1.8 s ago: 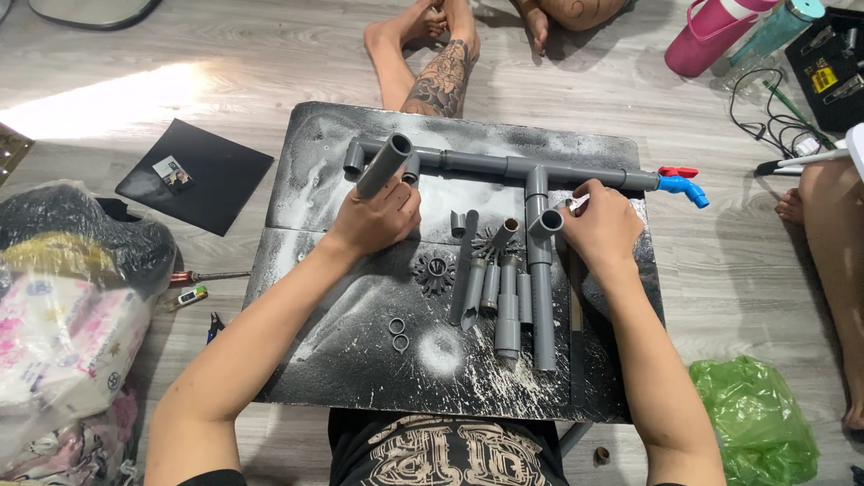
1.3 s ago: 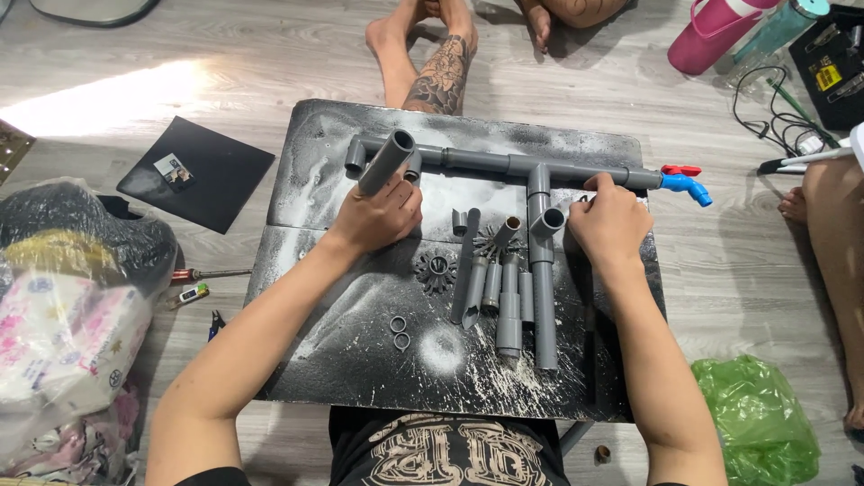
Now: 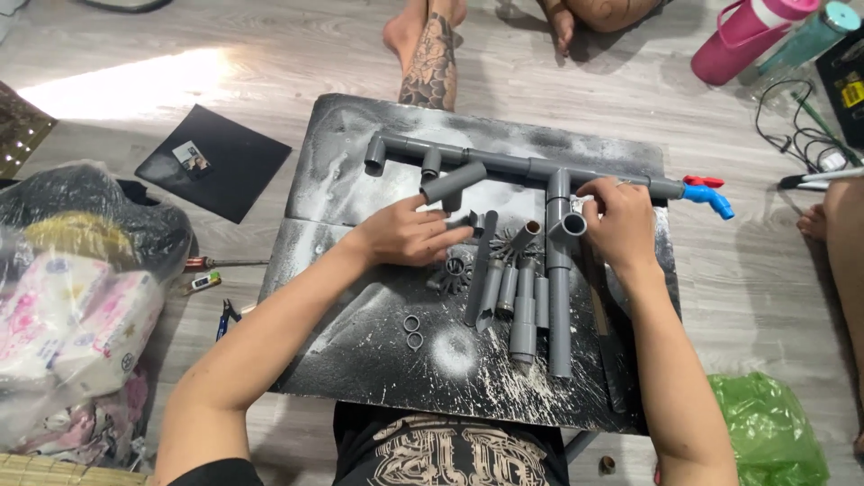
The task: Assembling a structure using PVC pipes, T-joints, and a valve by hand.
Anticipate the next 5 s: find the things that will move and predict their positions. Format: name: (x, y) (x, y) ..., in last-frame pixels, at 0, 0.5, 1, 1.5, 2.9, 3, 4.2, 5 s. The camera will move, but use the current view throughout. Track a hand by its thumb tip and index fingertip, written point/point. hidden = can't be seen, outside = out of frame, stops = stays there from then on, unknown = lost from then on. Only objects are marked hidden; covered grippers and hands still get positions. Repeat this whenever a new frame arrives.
grey PVC T-joint: (452, 185) (448, 215) (447, 216) (439, 224) (413, 194) (411, 194) (416, 189) (422, 192)
left hand: (447, 239)/(470, 227) (445, 231)/(457, 185) (443, 211)/(452, 198) (438, 237)/(458, 220) (431, 196)/(435, 183) (434, 196)/(435, 183) (443, 191)/(433, 169) (440, 188)/(431, 169)
right hand: (592, 200)/(581, 193) (584, 204)/(579, 197) (588, 202)/(582, 192) (591, 198)/(585, 192) (577, 201)/(576, 191) (578, 201)/(576, 192) (573, 205)/(578, 163) (615, 183)/(609, 171)

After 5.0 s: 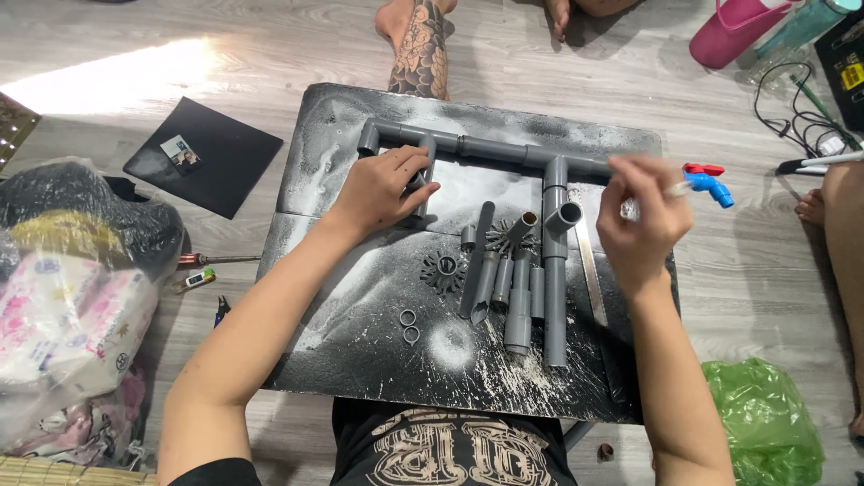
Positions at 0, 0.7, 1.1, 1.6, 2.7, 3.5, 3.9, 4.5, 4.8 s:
grey PVC T-joint: (416, 186) (415, 190) (412, 191) (415, 188) (436, 197) (440, 202) (445, 204) stops
small grey PVC sleeve: (467, 238) (467, 238) (467, 238) (467, 238) hidden hidden (507, 242) (482, 233) (479, 232)
left hand: (434, 182)/(424, 163) (428, 189)/(426, 170) (427, 191)/(425, 171) (432, 199)/(407, 185) (434, 199)/(439, 169) (447, 208)/(439, 176) (456, 214)/(462, 188) (458, 223)/(477, 205) (459, 224)/(477, 203)
right hand: (611, 174)/(605, 162) (448, 455)/(478, 482) (554, 411)/(531, 445) (518, 239)/(506, 236) (480, 257)/(463, 254) (485, 258)/(473, 260) (508, 255)/(497, 255) (487, 251)/(489, 260) (482, 252)/(484, 261)

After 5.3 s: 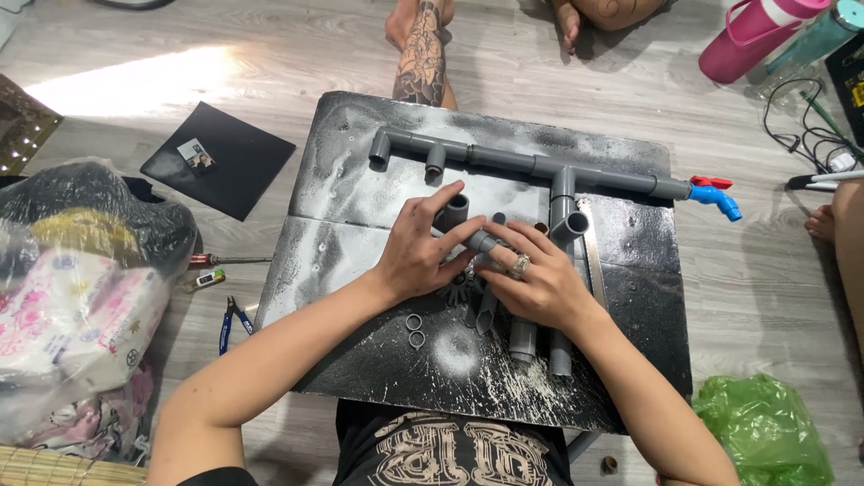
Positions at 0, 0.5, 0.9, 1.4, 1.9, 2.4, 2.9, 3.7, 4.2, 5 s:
grey PVC T-joint: (454, 217) (454, 228) (445, 236) (448, 234) (448, 232) (449, 233) (450, 232) (456, 240) (458, 242) (460, 248)
left hand: (475, 241)/(487, 214) (479, 246)/(494, 234) (483, 255)/(491, 238) (480, 252)/(493, 239) (482, 254)/(491, 235) (482, 253)/(494, 233) (482, 252)/(492, 234) (490, 259)/(493, 245) (489, 264)/(489, 251) (493, 271)/(484, 261)
right hand: (488, 264)/(485, 270) (489, 271)/(481, 274) (484, 274)/(480, 278) (483, 273)/(480, 279) (482, 273)/(478, 280) (486, 271)/(480, 279) (493, 266)/(480, 250) (492, 263)/(487, 232) (493, 266)/(482, 238) (496, 273)/(474, 266)

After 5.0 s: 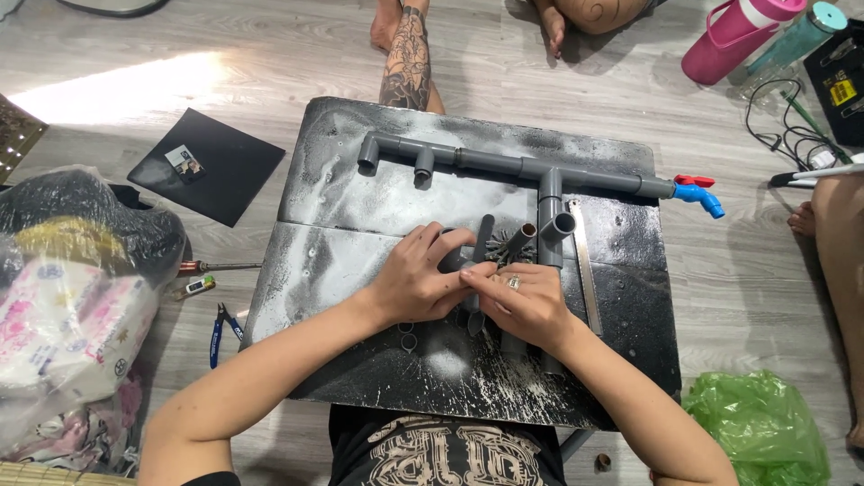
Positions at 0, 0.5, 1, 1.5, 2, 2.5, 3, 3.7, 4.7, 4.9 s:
grey PVC T-joint: (451, 254) (449, 246) (447, 245) (448, 242) (445, 239) (433, 225) (430, 220) (432, 224) (442, 238) (444, 244)
grey pipe with splayed spiky end: (518, 240) (518, 240) (518, 240) (518, 240) (518, 240) hidden hidden (496, 246) (502, 234) (518, 236)
left hand: (483, 277)/(474, 267) (478, 269)/(476, 257) (476, 268)/(475, 256) (472, 266)/(468, 255) (472, 258)/(472, 240) (465, 246)/(457, 211) (463, 242)/(453, 207) (463, 246)/(453, 203) (472, 272)/(454, 235) (463, 250)/(454, 234)
right hand: (486, 279)/(464, 272) (482, 277)/(469, 257) (483, 274)/(469, 253) (482, 272)/(469, 247) (481, 274)/(471, 243) (507, 253)/(488, 255) (492, 249)/(481, 246) (518, 254)/(489, 230) (510, 242)/(518, 202) (507, 243)/(539, 201)

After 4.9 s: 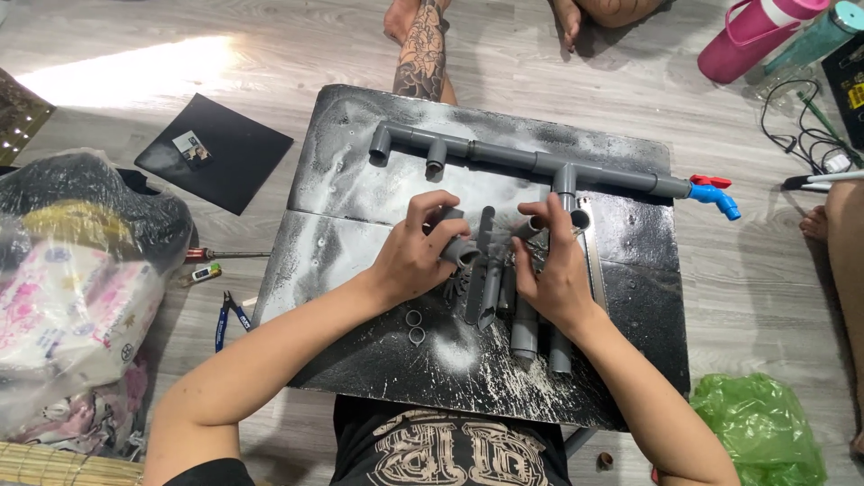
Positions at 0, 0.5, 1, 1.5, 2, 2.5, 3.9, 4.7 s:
grey PVC T-joint: (454, 236) (452, 225) (450, 219) (446, 214) (457, 229) stops
grey pipe with splayed spiky end: (529, 229) (509, 239) (507, 241) (504, 241) (515, 231) (516, 227) (517, 228) (523, 226)
left hand: (472, 242)/(464, 226) (472, 232)/(472, 204) (476, 241)/(473, 185) (474, 236)/(462, 176) (465, 257)/(462, 208) (531, 336)/(558, 330) (569, 450)/(622, 448) (484, 316)/(499, 296)
right hand: (517, 237)/(551, 194) (499, 246)/(511, 226) (504, 243)/(502, 234) (500, 243)/(501, 232) (512, 232)/(521, 221) (507, 232)/(519, 220) (510, 239)/(523, 222) (514, 233)/(525, 212)

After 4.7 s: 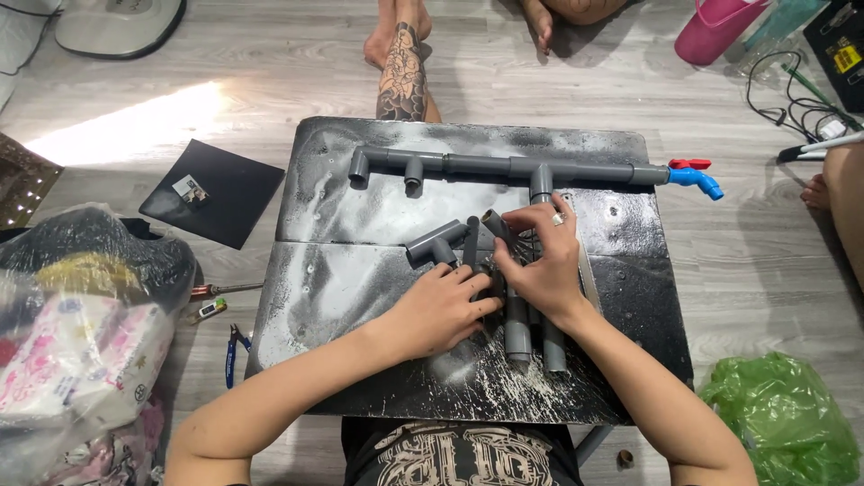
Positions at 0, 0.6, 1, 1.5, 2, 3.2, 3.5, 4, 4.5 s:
grey pipe with splayed spiky end: (505, 231) (496, 234) (504, 235) (532, 219) (547, 213) (498, 249) (489, 243) (504, 227) (500, 235)
short grey PVC pipe: hidden hidden hidden hidden (481, 298) (455, 230) (447, 211) (450, 202) (455, 226)
left hand: (478, 323)/(491, 302) (480, 321)/(494, 301) (481, 325)/(496, 298) (481, 308)/(494, 287) (482, 316)/(494, 277) (463, 239)/(448, 214) (444, 219)/(436, 195) (431, 212)/(436, 189) (455, 234)/(451, 210)
right hand: (497, 238)/(503, 217) (494, 242)/(496, 226) (497, 239)/(501, 221) (524, 222)/(536, 199) (536, 215)/(555, 192) (502, 246)/(503, 240) (484, 249)/(485, 233) (504, 236)/(497, 218) (495, 242)/(491, 224)

